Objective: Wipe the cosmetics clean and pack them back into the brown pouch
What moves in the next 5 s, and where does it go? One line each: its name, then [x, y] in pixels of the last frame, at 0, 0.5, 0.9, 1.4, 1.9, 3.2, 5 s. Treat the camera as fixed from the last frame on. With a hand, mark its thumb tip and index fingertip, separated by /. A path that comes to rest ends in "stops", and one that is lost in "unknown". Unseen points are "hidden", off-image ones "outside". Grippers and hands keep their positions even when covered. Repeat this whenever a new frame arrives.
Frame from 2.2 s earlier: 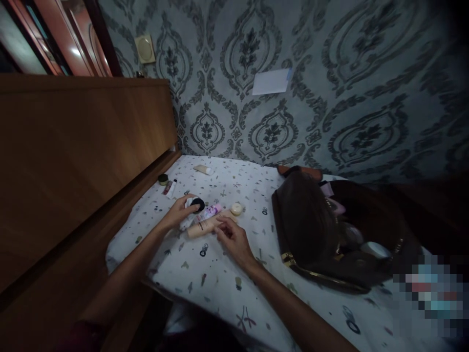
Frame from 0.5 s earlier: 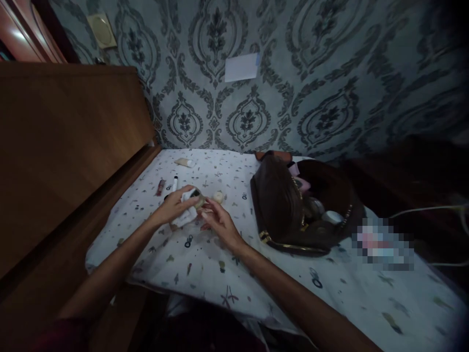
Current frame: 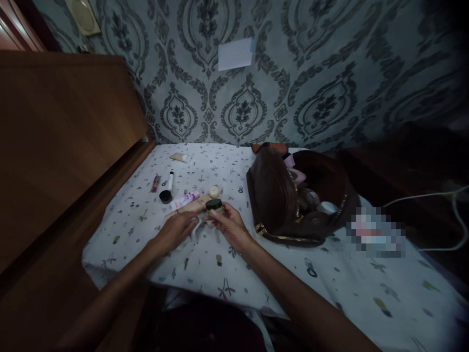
white wipe: [195, 227] [193, 213] [206, 221] [202, 225] [196, 222] [205, 224] hidden
green jar with dark green lid: [214, 207] [211, 212] [214, 219] [213, 215] [207, 213] [209, 211] [306, 219]
left hand: [198, 218]/[201, 218] [193, 195]/[196, 196] [210, 207]/[216, 212] [208, 215]/[203, 221] [199, 219]/[198, 211] [209, 214]/[205, 208] unknown
right hand: [211, 210]/[213, 204] [204, 219]/[209, 205] [202, 228]/[204, 215] [206, 221]/[208, 208] [203, 223]/[206, 202] [210, 221]/[207, 212] [296, 238]/[298, 199]

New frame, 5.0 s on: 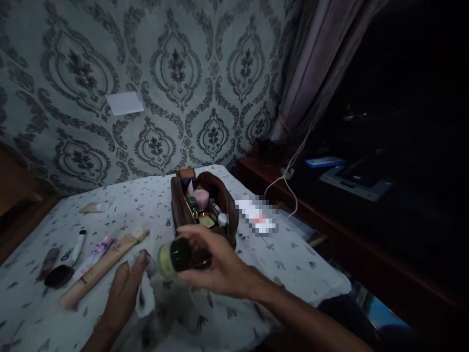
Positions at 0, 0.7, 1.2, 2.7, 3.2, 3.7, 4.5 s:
white wipe: hidden [154, 289] [155, 286] [151, 286] [85, 298] [81, 302] [74, 311]
green jar with dark green lid: [176, 256] [207, 204] [207, 208] [205, 213] stops
small jar with black lid: [59, 277] [59, 277] [59, 277] [59, 277] [59, 277] [59, 277] [81, 280]
right hand: [177, 277]/[174, 234] [205, 210]/[206, 199] [208, 212]/[204, 202] [226, 205]/[215, 209] [185, 286]/[173, 296] [114, 315]/[108, 324] [105, 286]/[104, 282]

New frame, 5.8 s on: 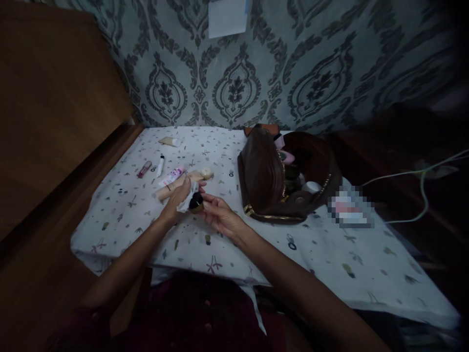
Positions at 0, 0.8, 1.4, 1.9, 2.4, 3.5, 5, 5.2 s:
white wipe: [187, 199] [196, 201] [195, 202] [196, 201] [195, 202] [207, 198] [285, 218] [283, 217]
small jar with black lid: [196, 201] [202, 197] [200, 195] [203, 199] [201, 196] [228, 187] hidden hidden
left hand: [190, 177]/[204, 188] [196, 193]/[194, 193] [204, 202]/[197, 195] [202, 199]/[196, 199] [203, 200]/[204, 194] [217, 196]/[217, 200] [269, 204]/[291, 199] [265, 204]/[292, 198]
right hand: [202, 204]/[195, 195] [202, 199]/[196, 193] [204, 197]/[204, 192] [206, 203]/[201, 195] [213, 194]/[206, 190] [231, 197]/[233, 186] [289, 184]/[284, 178] [290, 184]/[286, 181]

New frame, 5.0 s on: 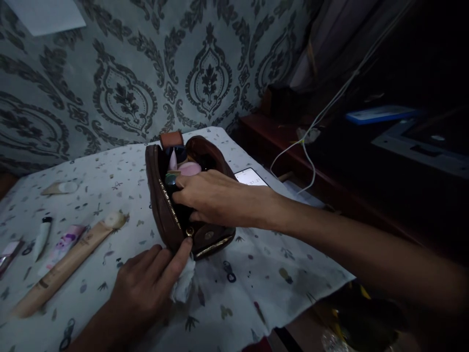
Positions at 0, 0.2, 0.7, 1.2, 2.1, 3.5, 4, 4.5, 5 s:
white wipe: [184, 282] [183, 281] [182, 284] [148, 307] [107, 223] [78, 256] [71, 272] [76, 272] [80, 272]
small cream-yellow jar: [114, 220] [114, 220] [114, 220] [114, 220] hidden [123, 250] [121, 251] [120, 258] [120, 252]
left hand: [163, 266]/[190, 242] [161, 266]/[190, 240] [157, 271]/[190, 240] [122, 305]/[152, 275] [104, 231]/[106, 210] [87, 248]/[95, 244] [54, 276]/[107, 237] [61, 277]/[114, 254] [51, 268]/[111, 238]
right hand: [190, 213]/[184, 207] [192, 213]/[187, 210] [210, 214]/[202, 214] [213, 235]/[202, 235] [101, 288]/[98, 288] [79, 295]/[95, 263] [88, 271]/[92, 277] [82, 294]/[97, 265] [90, 275]/[103, 256]

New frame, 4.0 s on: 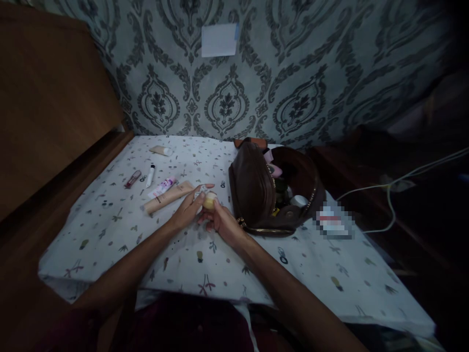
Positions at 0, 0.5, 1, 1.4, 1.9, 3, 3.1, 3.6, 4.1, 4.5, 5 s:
white wipe: [201, 197] [201, 198] [201, 200] [204, 197] [209, 200] [201, 198] [201, 198] [223, 226] [280, 238] [279, 240] [276, 245]
small cream-yellow jar: [209, 203] [207, 207] [207, 203] [213, 195] hidden [212, 202] [213, 200] [267, 199] [305, 187] [297, 198] [286, 206]
left hand: [208, 191]/[215, 188] [208, 194]/[216, 200] [201, 187]/[214, 190] [209, 201]/[212, 182] [205, 203]/[216, 195] [203, 198]/[210, 193] [203, 197]/[209, 193] [228, 223]/[235, 221] [290, 238]/[290, 216] [284, 243]/[294, 225] [281, 245]/[292, 226]
right hand: [213, 199]/[199, 208] [202, 212]/[202, 202] [212, 203]/[207, 199] [214, 199]/[215, 196] [212, 201]/[215, 196] [207, 205]/[208, 196] [208, 205]/[209, 196] [255, 204]/[267, 183] [297, 192]/[304, 181] [294, 204]/[292, 198] [287, 209]/[289, 208]

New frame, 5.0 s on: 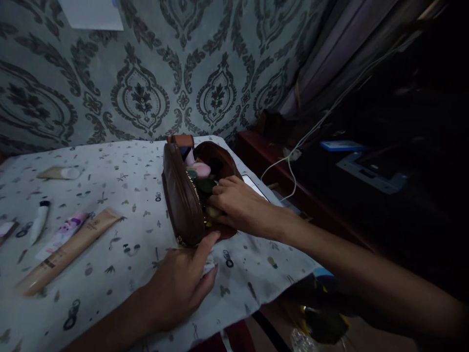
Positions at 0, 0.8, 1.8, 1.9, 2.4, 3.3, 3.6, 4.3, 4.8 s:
white wipe: [208, 268] hidden [188, 276] [175, 281] [121, 284] [125, 278] [125, 278] [117, 280] [54, 256]
left hand: [213, 265]/[221, 235] [213, 264]/[221, 233] [194, 275]/[204, 244] [180, 276]/[191, 253] [123, 271]/[135, 263] [123, 270]/[134, 262] [124, 270]/[135, 262] [123, 273]/[134, 265] [60, 251]/[75, 241]
right hand: [215, 214]/[217, 212] [206, 216]/[200, 210] [212, 208]/[204, 209] [211, 215]/[200, 214] [188, 152]/[183, 146] [187, 156]/[190, 161] [187, 154]/[189, 160] unknown

